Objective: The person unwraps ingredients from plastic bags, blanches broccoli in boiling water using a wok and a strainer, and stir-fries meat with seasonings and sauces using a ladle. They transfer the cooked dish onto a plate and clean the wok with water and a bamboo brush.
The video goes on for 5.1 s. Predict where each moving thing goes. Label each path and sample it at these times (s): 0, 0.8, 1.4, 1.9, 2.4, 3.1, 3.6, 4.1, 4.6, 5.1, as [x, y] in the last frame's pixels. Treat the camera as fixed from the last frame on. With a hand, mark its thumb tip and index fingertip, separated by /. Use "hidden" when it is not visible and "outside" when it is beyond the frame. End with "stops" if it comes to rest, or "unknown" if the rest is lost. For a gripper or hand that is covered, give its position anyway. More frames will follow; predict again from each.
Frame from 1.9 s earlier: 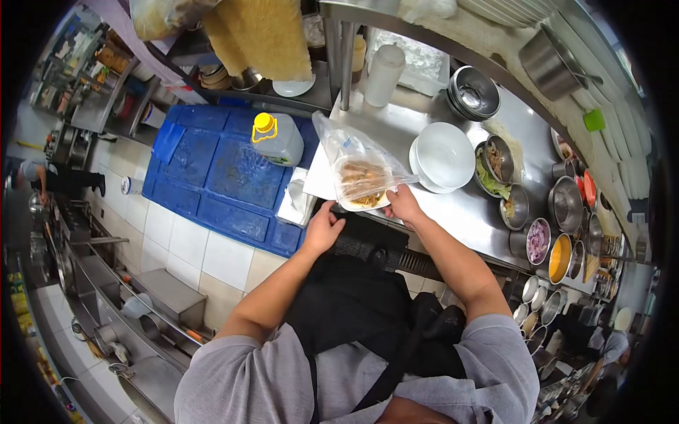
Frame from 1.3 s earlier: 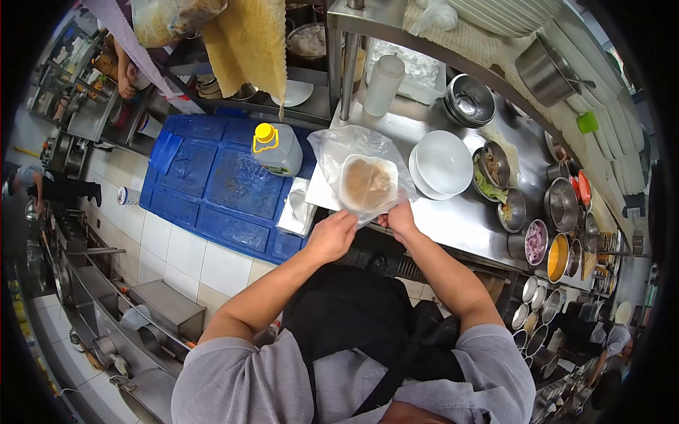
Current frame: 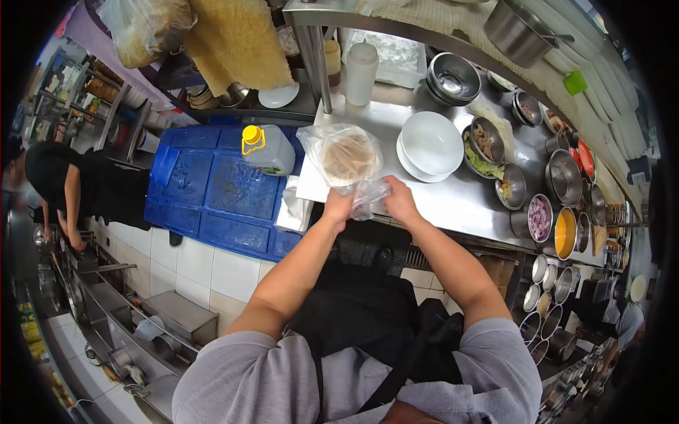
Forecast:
white food tub with meat: [349, 156] [375, 160] [353, 169] [362, 171] [365, 172] [369, 177] [367, 179] [408, 236] [502, 308] [554, 301]
clear plastic bag: [345, 162] [368, 169] [346, 172] [355, 170] [359, 173] [363, 178] [364, 178] [404, 235] [501, 307] [555, 299]
left hand: [362, 188]/[359, 184] [343, 202]/[342, 188] [366, 195]/[370, 205] [389, 195]/[393, 202] [382, 197]/[385, 199] [383, 224]/[389, 218] [370, 223]/[373, 226] [398, 221]/[406, 219] [509, 280]/[497, 285] [566, 282]/[554, 288]
right hand: [386, 195]/[382, 178] [377, 189]/[375, 192] [361, 208]/[373, 187] [381, 218]/[385, 213] [381, 213]/[384, 217] [386, 219]/[377, 224] [389, 189]/[393, 184] [443, 250]/[442, 243] [524, 324]/[520, 318] [518, 362]/[512, 350]

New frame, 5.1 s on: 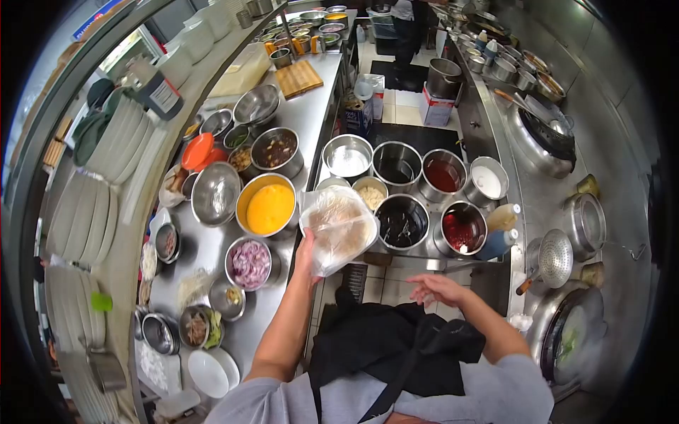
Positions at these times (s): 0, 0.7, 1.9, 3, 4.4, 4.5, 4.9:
white food tub with meat: [339, 227] [315, 115] [314, 104] [376, 90] [417, 108] [419, 109] [411, 113]
clear plastic bag: [336, 227] [312, 115] [311, 104] [374, 89] [416, 105] [417, 106] [409, 111]
left hand: [305, 227]/[325, 224] [300, 121]/[301, 121] [305, 111]/[302, 112] [357, 89]/[361, 87] [397, 100]/[401, 98] [398, 101]/[402, 99] [389, 100]/[403, 108]
right hand: [425, 279]/[409, 280] [502, 280]/[485, 273] [489, 267]/[470, 266] [414, 102]/[420, 80] [444, 115]/[445, 110] [441, 115]/[441, 110] [427, 116]/[420, 115]

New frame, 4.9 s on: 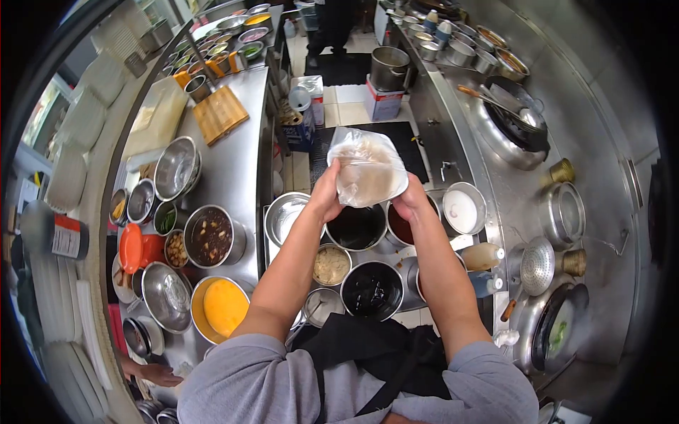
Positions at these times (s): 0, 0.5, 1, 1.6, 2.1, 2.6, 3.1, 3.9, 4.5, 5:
white food tub with meat: [368, 170] [327, 142] [285, 146] [275, 164] hidden hidden hidden hidden hidden hidden
clear plastic bag: [365, 166] [324, 141] [284, 146] [275, 164] hidden hidden hidden hidden hidden hidden
long steel ladle: hidden hidden hidden hidden hidden hidden [530, 413] [511, 413] [528, 419] outside
steel wok spatula with wooden handle: hidden hidden hidden hidden hidden hidden hidden [491, 400] [491, 400] [513, 398]
left hand: [337, 159]/[356, 161] [298, 140]/[312, 138] [280, 155]/[283, 152] [279, 177]/[275, 177] [275, 176]/[272, 178] [268, 172]/[271, 175] [327, 144]/[323, 143] [509, 365]/[515, 359] [482, 410]/[484, 405] [505, 412]/[505, 408]
right hand: [390, 170]/[380, 166] [372, 258]/[360, 249] [384, 301]/[374, 310] unknown

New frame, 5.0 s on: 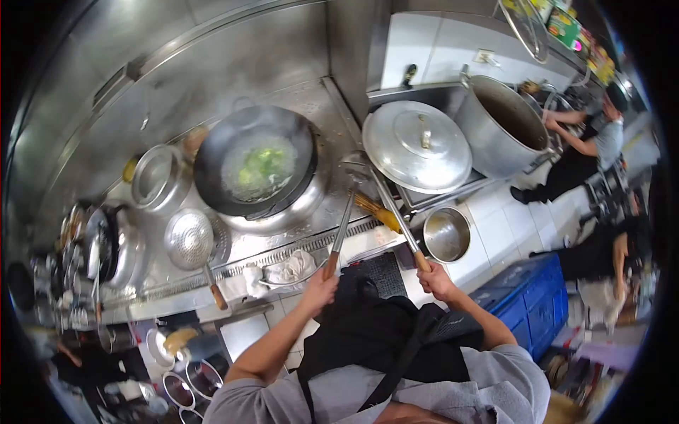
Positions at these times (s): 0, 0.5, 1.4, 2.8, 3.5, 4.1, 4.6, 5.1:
long steel ladle: [388, 201] [378, 200] [369, 204] [368, 214] [373, 241] stops
steel wok spatula with wooden handle: [344, 225] [187, 251] [125, 68] hidden hidden hidden hidden hidden
large aluminium pot lid: [417, 146] [417, 146] [417, 146] [417, 146] [421, 147] [453, 121] [522, 125] [512, 113]
left hand: [338, 278]/[333, 277] [133, 356]/[122, 338] [111, 35]/[105, 21] unknown
right hand: [417, 275]/[420, 272] [402, 271]/[401, 268] [393, 250]/[394, 246] [402, 270]/[400, 265] [402, 288]/[399, 267] [464, 325]/[464, 315] [490, 297]/[488, 290] [475, 300]/[471, 295]

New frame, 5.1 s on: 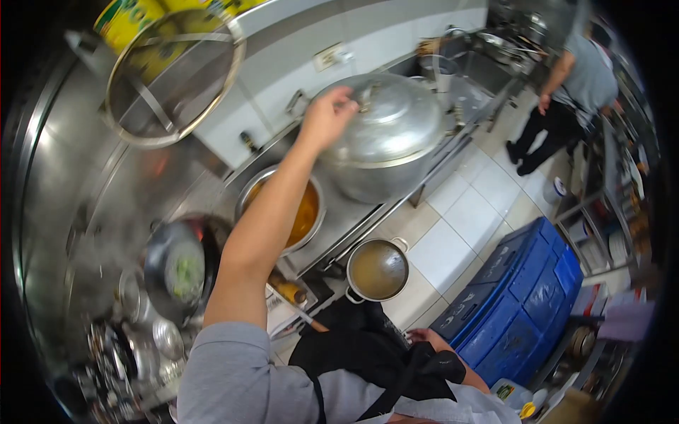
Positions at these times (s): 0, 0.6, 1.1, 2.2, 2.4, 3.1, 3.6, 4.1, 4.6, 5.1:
long steel ladle: [294, 308] [281, 283] [241, 278] [134, 299] [132, 310] [153, 330] [160, 313] [258, 260] [282, 268] [293, 272]
left hand: [358, 112]/[351, 100] [225, 420]/[225, 417] outside [186, 374]/[186, 372] [179, 376]/[178, 373] [165, 371]/[164, 370] [181, 383]/[175, 378] [190, 381]/[182, 376] [233, 377]/[227, 369] [272, 400]/[268, 393]
right hand: [413, 341]/[409, 335] [317, 332]/[319, 320] [295, 352]/[287, 336] [135, 313]/[132, 310] [123, 322]/[126, 322] [161, 361]/[153, 347] [187, 351]/[168, 338] [289, 324]/[278, 299] [325, 311]/[309, 293] [415, 299]/[399, 293]

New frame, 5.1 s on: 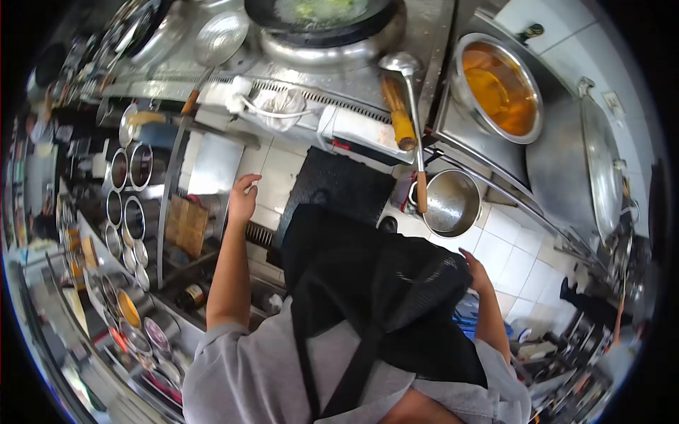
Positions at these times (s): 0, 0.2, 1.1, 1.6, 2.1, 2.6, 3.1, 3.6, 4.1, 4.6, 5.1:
long steel ladle: [414, 119] [414, 119] [419, 110] [424, 101] [429, 87] [408, 64] [408, 64] [408, 23] [357, 3] outside outside
small white cloth: [238, 94] [238, 94] [238, 94] [242, 85] [217, 83] [249, 44] [284, 39] [252, 57] [203, 90] [183, 81] [212, 50]
black wok: [321, 11] [321, 11] [321, 11] [321, 11] [321, 11] [321, 11] outside [307, 8] [265, 28] [236, 12] outside
left hand: [255, 191]/[260, 181] [274, 258]/[276, 251] [283, 286]/[282, 279] [237, 97]/[231, 80] [213, 81]/[210, 69] [244, 30]/[256, 38] [289, 30]/[291, 31] [252, 47]/[252, 47] [202, 80]/[201, 81] [181, 69]/[181, 75] [207, 41]/[208, 46]
right hand: [463, 265]/[461, 246] [469, 276]/[463, 257] [423, 198]/[432, 167] [418, 180]/[423, 171] [396, 182]/[402, 175] [410, 151]/[412, 142] [404, 148]/[405, 144] [416, 121]/[418, 108] [363, 105]/[365, 52] unknown

